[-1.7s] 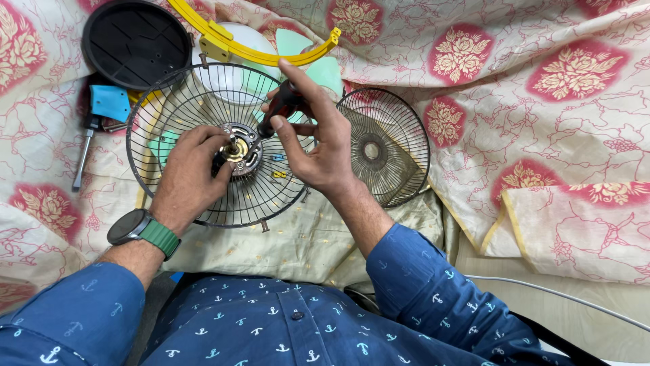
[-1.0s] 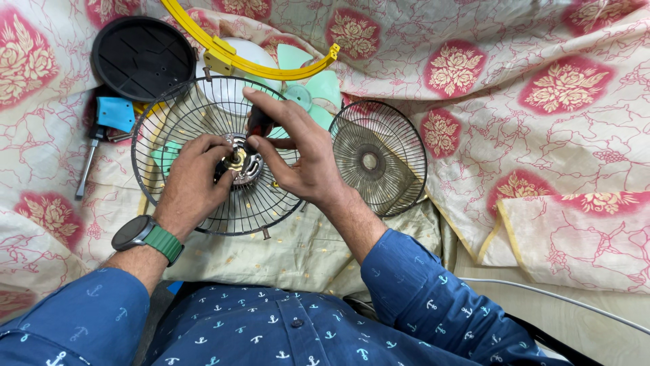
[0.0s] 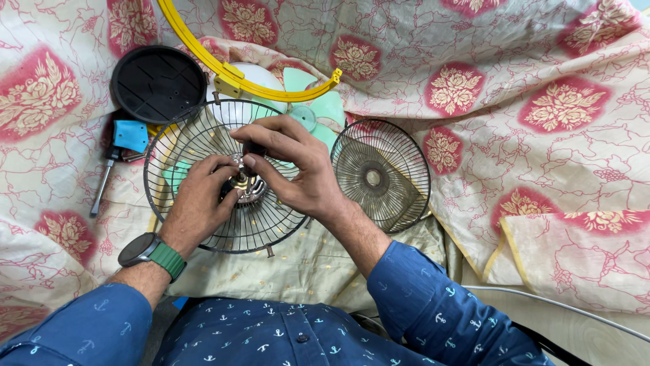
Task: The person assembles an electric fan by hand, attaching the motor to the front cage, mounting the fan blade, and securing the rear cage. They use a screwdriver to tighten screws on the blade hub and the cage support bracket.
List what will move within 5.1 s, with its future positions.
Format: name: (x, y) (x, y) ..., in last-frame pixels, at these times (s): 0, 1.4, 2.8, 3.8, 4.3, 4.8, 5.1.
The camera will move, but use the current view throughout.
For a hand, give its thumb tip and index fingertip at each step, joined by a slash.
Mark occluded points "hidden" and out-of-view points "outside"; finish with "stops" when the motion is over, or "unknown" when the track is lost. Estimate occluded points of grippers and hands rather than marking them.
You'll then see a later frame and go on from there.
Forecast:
red and black screwdriver: (252, 154) (246, 172) (248, 182) (245, 175) (246, 173) (248, 171) (251, 167)
left hand: (239, 193)/(238, 174) (239, 181)/(238, 167) (241, 181)/(239, 164) (239, 179)/(236, 163) (240, 181)/(239, 163) (241, 180)/(238, 160) (243, 180)/(237, 153)
right hand: (250, 159)/(236, 130) (249, 184)/(231, 151) (254, 192)/(233, 162) (252, 183)/(232, 155) (254, 182)/(232, 152) (256, 179)/(234, 150) (259, 175)/(240, 143)

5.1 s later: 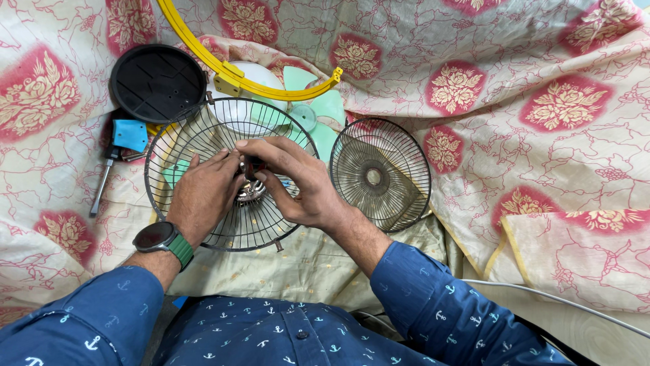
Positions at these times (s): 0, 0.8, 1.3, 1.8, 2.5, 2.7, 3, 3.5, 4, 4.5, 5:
red and black screwdriver: (253, 166) (253, 160) (254, 163) (251, 164) (256, 163) (259, 164) (257, 163) (248, 171) (244, 172) (260, 166) (277, 143)
left hand: (244, 179)/(238, 152) (243, 178)/(239, 151) (243, 181)/(234, 154) (242, 180)/(235, 153) (244, 182)/(235, 155) (243, 181)/(235, 156) (244, 181)/(235, 155) (240, 180)/(230, 172) (240, 181)/(228, 175) (244, 179)/(235, 155) (248, 182)/(238, 151)
right hand: (261, 174)/(242, 142) (263, 173)/(244, 135) (260, 175)/(242, 136) (254, 176)/(238, 137) (263, 176)/(249, 137) (262, 178)/(252, 139) (261, 177)/(248, 137) (257, 181)/(234, 150) (244, 183)/(226, 150) (259, 179)/(252, 143) (275, 151)/(282, 107)

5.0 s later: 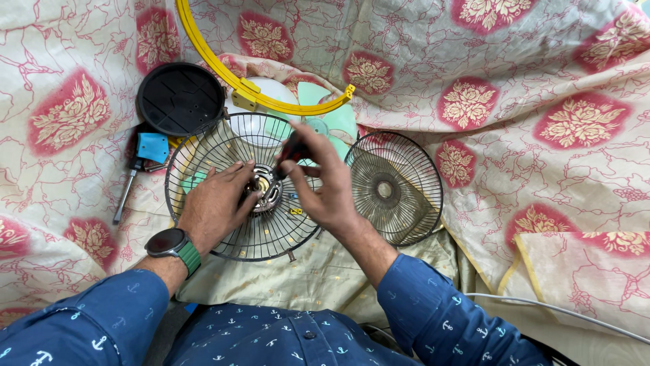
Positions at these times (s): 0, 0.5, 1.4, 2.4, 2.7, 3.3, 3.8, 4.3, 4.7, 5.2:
red and black screwdriver: (288, 156) (338, 150) (331, 155) (333, 175) (335, 174) (336, 176) (329, 161) (322, 150) (307, 162) (295, 163)
left hand: (261, 192)/(252, 162) (264, 202)/(248, 166) (276, 192)/(239, 168) (268, 193)/(241, 172) (269, 193)/(240, 174) (268, 200)/(245, 170) (270, 201)/(244, 166) (282, 219)/(255, 157) stops
right hand: (287, 163)/(294, 122) (353, 141)/(384, 114) (333, 150)/(367, 117) (350, 161)/(347, 172) (353, 158)/(347, 169) (360, 154)/(355, 171) (347, 143)/(350, 147) (323, 145)/(344, 108) (303, 162)/(317, 120) (290, 168)/(288, 130)

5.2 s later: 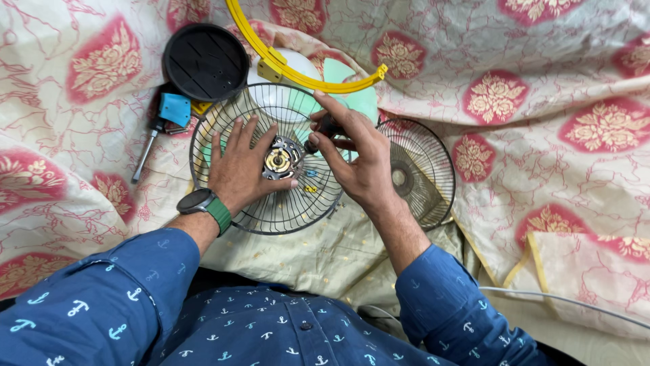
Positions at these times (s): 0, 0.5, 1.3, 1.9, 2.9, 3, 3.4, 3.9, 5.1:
red and black screwdriver: (322, 133) (310, 136) (307, 136) (308, 134) (311, 133) stops
left hand: (298, 188)/(274, 126) (279, 165)/(275, 143) (276, 163)/(277, 132) stops
right hand: (316, 139)/(320, 97) (303, 146)/(300, 103) (311, 145)/(306, 101) (311, 149)/(301, 103) (314, 148)/(308, 101) (315, 148)/(311, 102) (316, 152)/(315, 106) (314, 149)/(309, 105) (316, 146)/(313, 105)

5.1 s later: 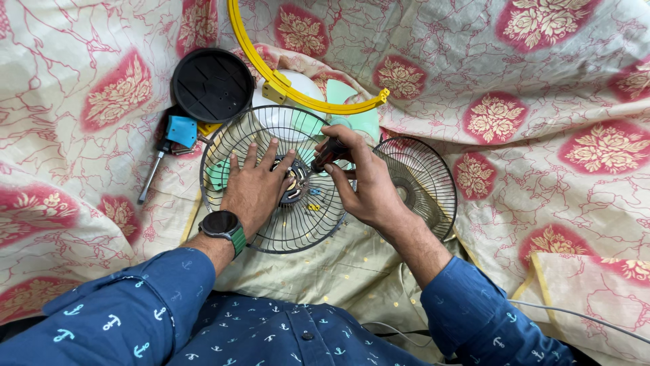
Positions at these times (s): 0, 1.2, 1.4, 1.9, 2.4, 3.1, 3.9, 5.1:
right hand: (328, 167)/(326, 129) (334, 171)/(331, 135) (334, 171)/(330, 134) (332, 169)/(329, 134) (334, 173)/(337, 139) (334, 173)/(333, 138) (337, 173)/(341, 140) (334, 171)/(341, 136)

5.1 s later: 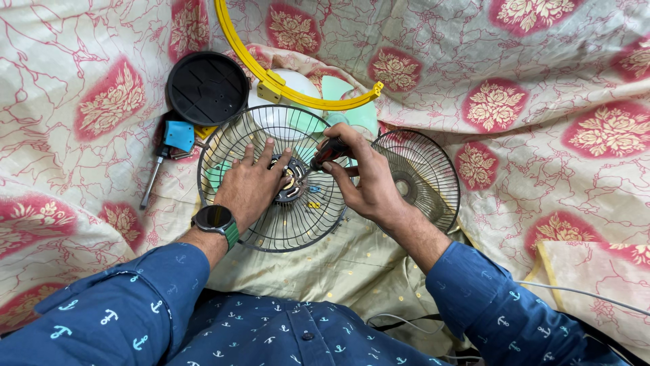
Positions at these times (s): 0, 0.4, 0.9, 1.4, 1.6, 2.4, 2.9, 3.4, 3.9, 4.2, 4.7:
red and black screwdriver: (326, 154) (325, 153) (325, 152) (345, 145) (360, 137) (366, 174) (370, 177) (368, 184) (373, 196) (381, 194) (372, 147)
large black wire fan cage with motor: (276, 179) (277, 178) (276, 179) (275, 177) (275, 178) (274, 179) (280, 181) (284, 179) (291, 173) stops
left hand: (287, 179)/(288, 150) (287, 179)/(287, 150) (288, 180)/(287, 152) (301, 185)/(285, 148) (301, 186)/(284, 151) (292, 180)/(278, 146) (298, 180)/(295, 171) (298, 177)/(294, 175) (307, 173)/(304, 167) (305, 172)/(303, 164) (295, 177)/(293, 170)
right hand: (327, 166)/(331, 130) (326, 166)/(329, 129) (325, 166)/(327, 128) (344, 159)/(364, 117) (361, 142)/(397, 99) (382, 160)/(372, 166) (351, 168)/(357, 169) (350, 175)/(355, 178) (355, 186)/(362, 195) (371, 178)/(370, 197) (362, 150)/(370, 135)

